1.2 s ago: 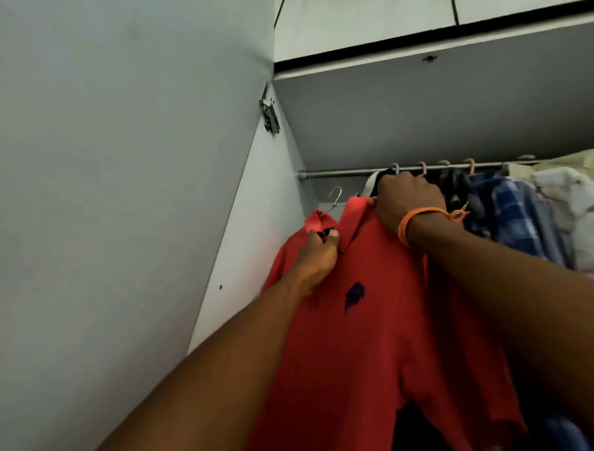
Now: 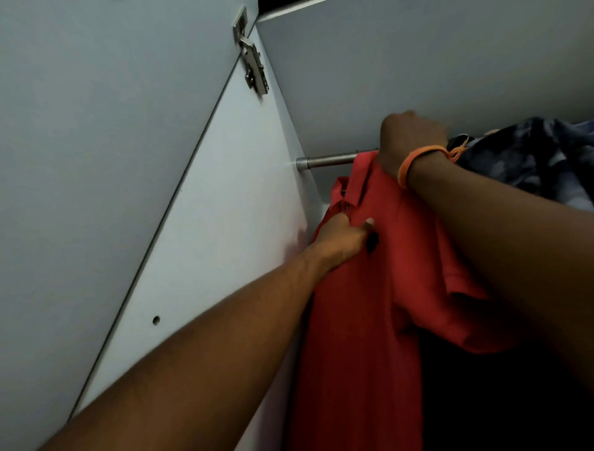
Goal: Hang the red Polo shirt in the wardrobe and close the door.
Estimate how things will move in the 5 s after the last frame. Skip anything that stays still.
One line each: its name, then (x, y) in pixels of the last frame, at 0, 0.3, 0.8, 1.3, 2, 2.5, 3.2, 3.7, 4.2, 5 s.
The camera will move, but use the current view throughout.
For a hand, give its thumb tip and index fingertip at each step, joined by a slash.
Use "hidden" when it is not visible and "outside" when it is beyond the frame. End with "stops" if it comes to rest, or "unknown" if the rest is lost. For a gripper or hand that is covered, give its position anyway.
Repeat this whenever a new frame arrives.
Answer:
left hand: (372, 217)/(362, 225) (381, 209)/(380, 241) outside unknown
right hand: (392, 141)/(396, 132) (402, 158)/(417, 138) (564, 251)/(536, 246) unknown

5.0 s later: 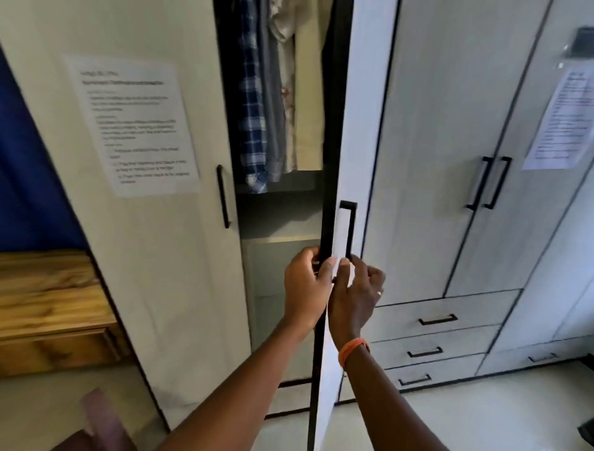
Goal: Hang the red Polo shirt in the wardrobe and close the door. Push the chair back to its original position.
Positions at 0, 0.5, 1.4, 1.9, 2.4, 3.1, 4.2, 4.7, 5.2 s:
wardrobe door with paper sheet: (148, 200) (148, 200) (155, 197) (160, 198) (166, 199) (172, 340) stops
plain wardrobe door with keyhole: (351, 200) (332, 186) (320, 182) (325, 187) (323, 186) (285, 363) stops
maroon plastic chair: (97, 430) (97, 430) (97, 430) (97, 430) (97, 430) (97, 430) outside outside outside
left hand: (334, 255)/(329, 250) (212, 246)/(217, 243) (220, 209)/(226, 214) (220, 210)/(224, 217) (223, 205)/(224, 210) outside outside outside outside
right hand: (346, 260)/(349, 256) (264, 226)/(260, 230) (244, 205)/(244, 216) (243, 202)/(242, 212) (241, 199)/(240, 207) outside outside outside outside

